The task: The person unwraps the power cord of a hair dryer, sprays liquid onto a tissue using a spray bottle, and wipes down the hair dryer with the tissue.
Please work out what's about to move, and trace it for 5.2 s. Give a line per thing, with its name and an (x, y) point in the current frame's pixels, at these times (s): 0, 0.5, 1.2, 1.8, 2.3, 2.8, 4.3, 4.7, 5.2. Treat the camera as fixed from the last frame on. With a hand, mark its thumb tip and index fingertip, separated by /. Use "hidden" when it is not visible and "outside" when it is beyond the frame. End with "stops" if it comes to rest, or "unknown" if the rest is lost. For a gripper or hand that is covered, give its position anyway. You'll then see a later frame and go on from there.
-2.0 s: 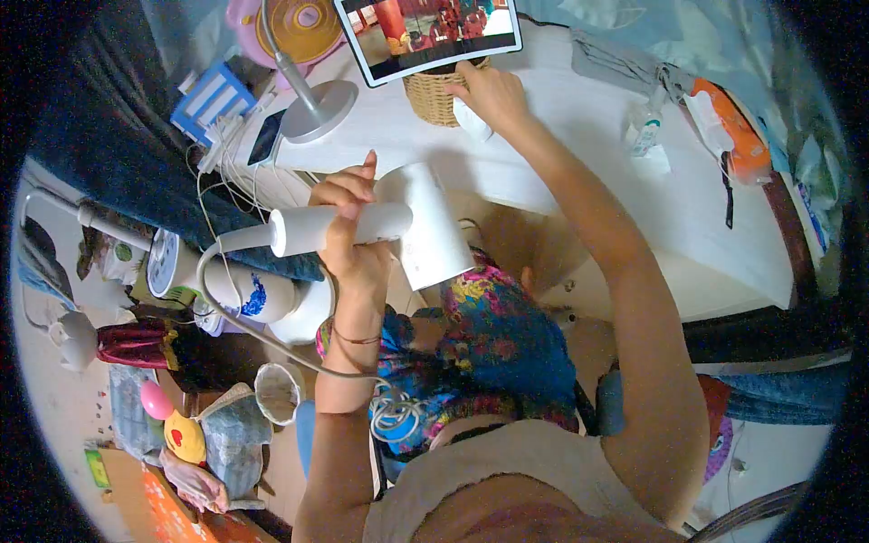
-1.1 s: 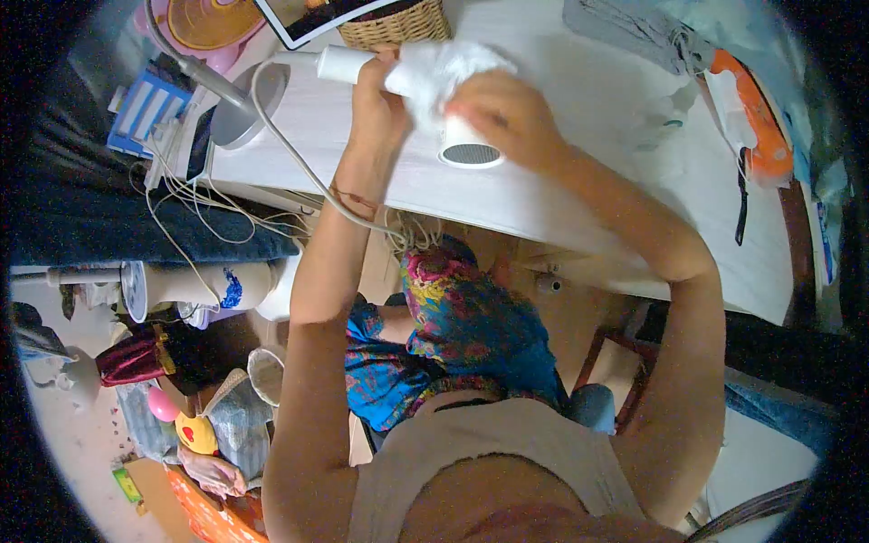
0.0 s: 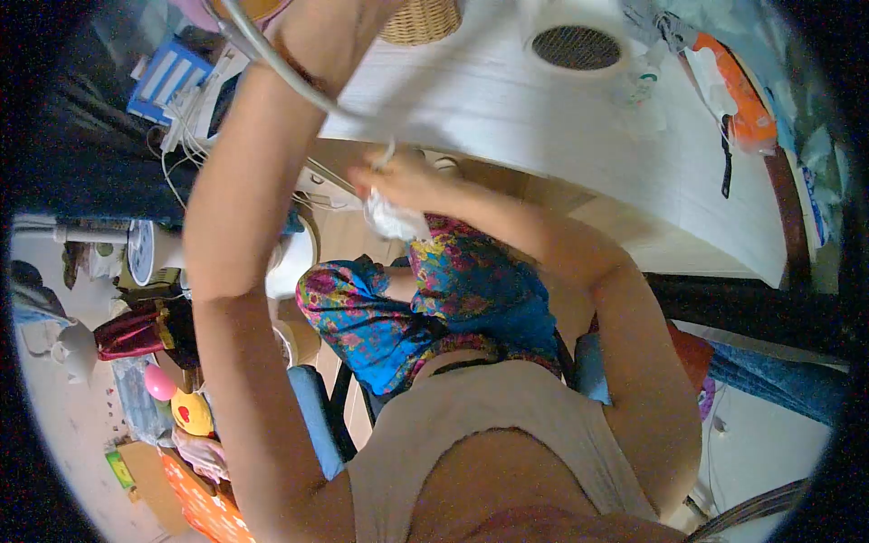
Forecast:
white hair dryer with cord: (570, 24) outside (417, 72) (432, 62) (473, 54) (483, 51) (456, 55) (455, 54) (449, 59)
white tissue: (394, 217) (508, 43) (541, 73) (604, 130) (634, 81) (656, 41) (464, 25) (465, 15) (451, 25)
small clear spray bottle: (641, 81) (641, 81) (641, 81) (641, 81) (649, 56) hidden hidden hidden hidden
right hand: (351, 185)/(365, 202) outside (534, 35)/(536, 35) (591, 89)/(596, 66) (621, 53)/(645, 49) (673, 25)/(682, 15) (475, 53)/(479, 41) (486, 59)/(467, 37) (489, 60)/(457, 30)

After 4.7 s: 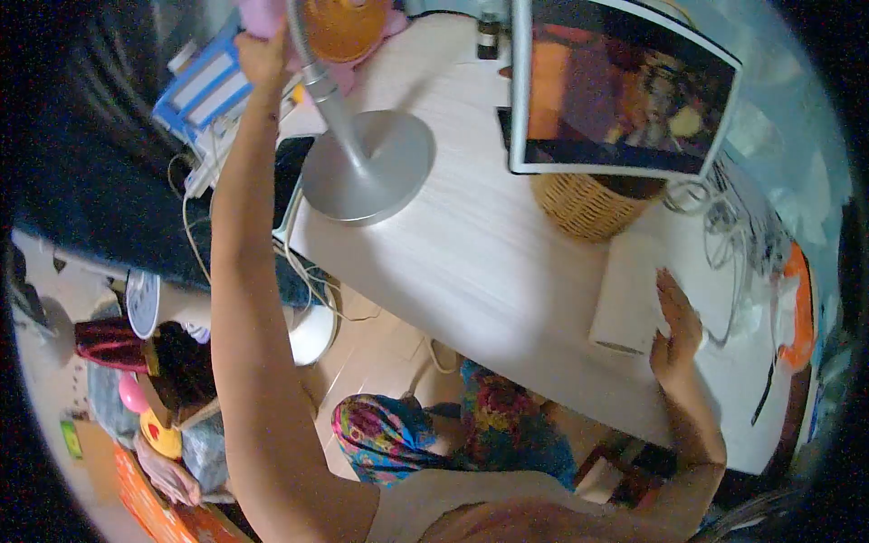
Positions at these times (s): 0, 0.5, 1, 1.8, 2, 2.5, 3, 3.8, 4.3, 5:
white hair dryer with cord: (631, 299) (627, 310) (632, 315) (630, 327) (651, 319) (632, 314) (621, 330) (651, 279) (664, 281) (626, 334)
white tissue: (661, 251) (647, 264) (656, 271) (651, 290) (689, 266) (664, 279) (646, 316) (652, 334) (647, 323) (652, 295)
left hand: (285, 25)/(252, 37) outside unknown
right hand: (660, 328)/(654, 287) (657, 319)/(656, 284) (653, 315)/(654, 288) (657, 307)/(661, 287) (687, 267)/(682, 256) (651, 328)/(646, 304) (651, 342)/(650, 320) (645, 376)/(654, 339) (638, 389)/(648, 333) (647, 383)/(645, 311)

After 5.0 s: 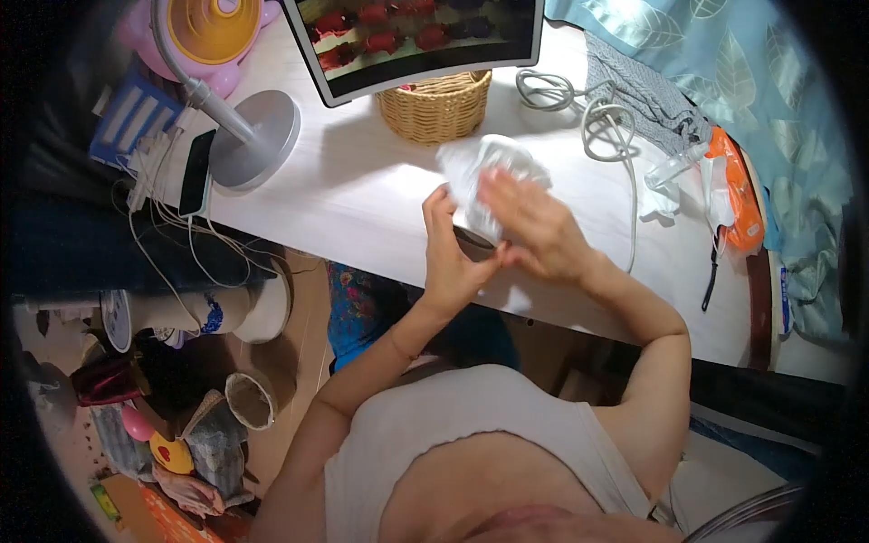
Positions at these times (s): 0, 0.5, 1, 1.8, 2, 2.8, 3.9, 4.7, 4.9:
white hair dryer with cord: (482, 220) (496, 173) (497, 158) (460, 216) (458, 239) (469, 212) (500, 177) (475, 213) (503, 183)
white tissue: (482, 174) (449, 224) (454, 211) (459, 175) (466, 201) (494, 184) (433, 235) (496, 182) (433, 231)
left hand: (506, 246)/(468, 190) (491, 248)/(475, 210) (487, 252)/(458, 199) (482, 250)/(449, 193) (479, 254)/(453, 199) (482, 246)/(449, 187) (477, 257)/(455, 202) (481, 245)/(449, 189) (473, 252)/(458, 202)
right hand: (501, 260)/(485, 192) (484, 300)/(457, 247) (487, 246)/(474, 198) (501, 220)/(484, 184) (488, 243)/(467, 209) (504, 198)/(492, 165) (481, 239)/(459, 231) (501, 199)/(484, 178) (482, 237)/(457, 221)

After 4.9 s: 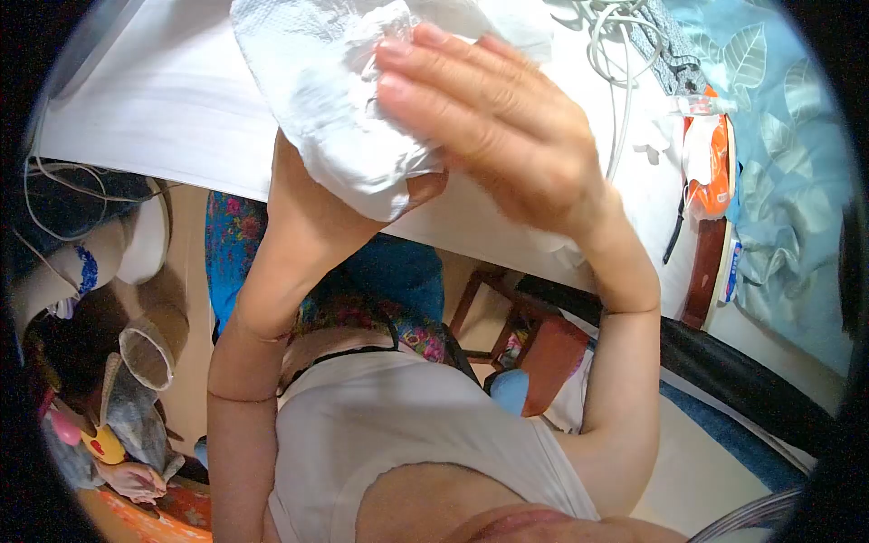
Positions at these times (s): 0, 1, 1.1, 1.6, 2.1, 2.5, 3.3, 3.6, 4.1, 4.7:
white hair dryer with cord: (516, 27) (418, 85) (521, 36) (513, 17) (522, 15) (387, 111) (440, 61) (442, 64) (466, 58) (451, 84)
white tissue: (346, 95) (438, 47) (364, 102) (334, 90) (345, 75) (449, 66) (514, 42) (524, 47) (535, 154) outside
left hand: (418, 149)/(411, 42) (443, 146)/(398, 28) (435, 159)/(394, 45) (439, 162)/(404, 56) (441, 166)/(418, 55) (441, 140)/(394, 20) (428, 130)/(401, 8) (444, 140)/(398, 12) (443, 132)/(397, 7) (449, 162)/(403, 36)
right hand: (458, 120)/(412, 73) (480, 101)/(454, 32) (446, 177)/(416, 87) (421, 265)/(385, 93) (417, 276)/(378, 77) (471, 272)/(462, 99) (510, 140)/(512, 18) (524, 108)/(526, 17) (518, 256)/(531, 181) (483, 117)/outside

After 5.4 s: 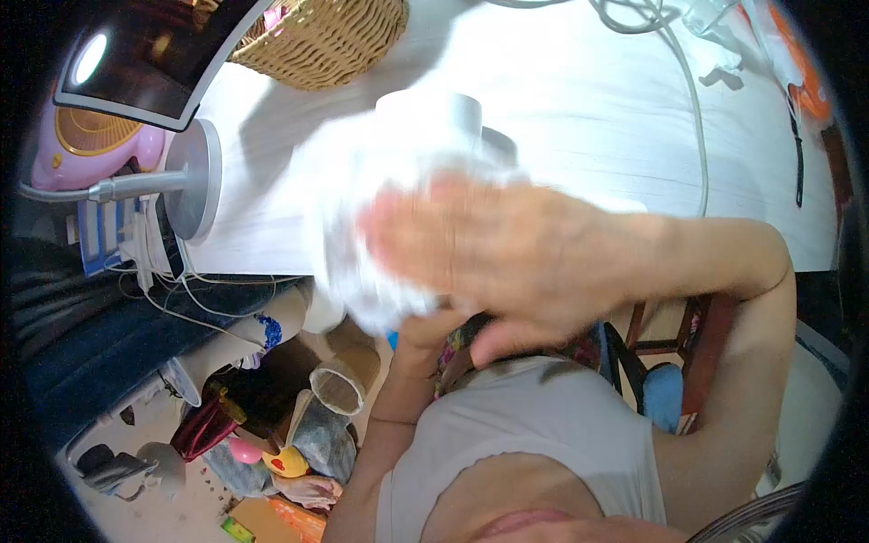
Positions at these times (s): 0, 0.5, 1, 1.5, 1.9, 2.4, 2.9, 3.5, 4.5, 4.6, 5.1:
white hair dryer with cord: (429, 122) (430, 196) (429, 188) (429, 189) (425, 205) (428, 191) (409, 128) (413, 238) (415, 107) (376, 131) (429, 129)
white tissue: (364, 217) (428, 90) (429, 74) (412, 82) (403, 107) (409, 86) (380, 209) (366, 137) (355, 251) (339, 252) (438, 237)
left hand: (473, 280)/(362, 229) (499, 253)/(368, 218) (498, 251)/(370, 215) (497, 250)/(368, 214) (496, 249)/(368, 215) (498, 247)/(368, 215) (483, 253)/(358, 233) (489, 257)/(369, 236) (492, 279)/(358, 210) (467, 296)/(316, 239) (434, 252)/(426, 214)
right hand: (473, 346)/(393, 245) (451, 92)/(430, 81) (425, 74)/(417, 79) (457, 106)/(452, 93) (461, 126)/(458, 108) (459, 110)/(446, 91) (448, 221)/(413, 203) (449, 273)/(393, 165) (444, 319)/(361, 235) (449, 319)/(359, 239) (498, 319)/(447, 299)

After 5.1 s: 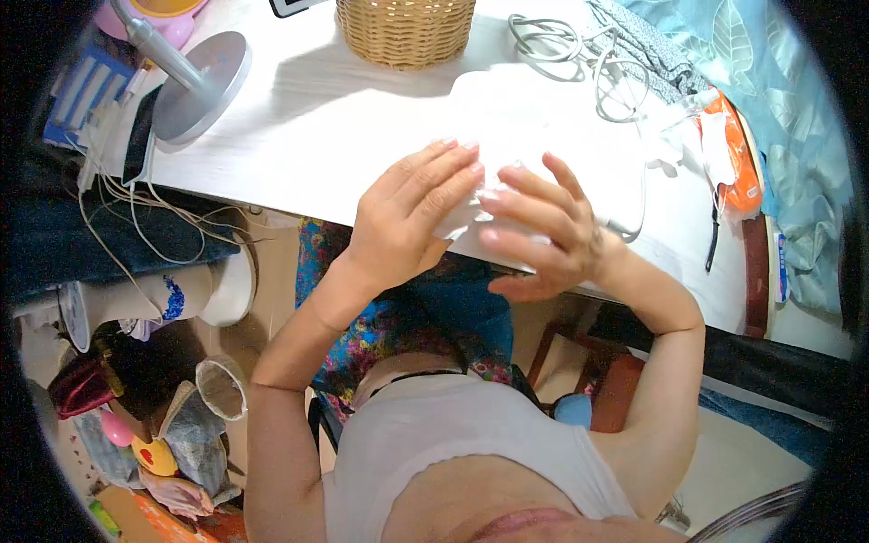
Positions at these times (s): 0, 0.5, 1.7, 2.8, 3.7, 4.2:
white hair dryer with cord: (500, 115) (516, 111) (515, 166) (513, 175) (512, 189) (507, 181)
white tissue: (468, 190) (525, 183) (435, 102) (330, 106) (539, 129) (528, 120)
left hand: (449, 209)/(480, 164) (469, 195)/(513, 176) (381, 79)/(396, 60) (304, 89)/(317, 102) (498, 156)/(532, 133) (508, 145)/(536, 124)
right hand: (489, 273)/(489, 218) (539, 222)/(546, 161) (547, 188)/(545, 153) (549, 188)/(543, 146) (541, 199)/(548, 164) (538, 199)/(543, 162)

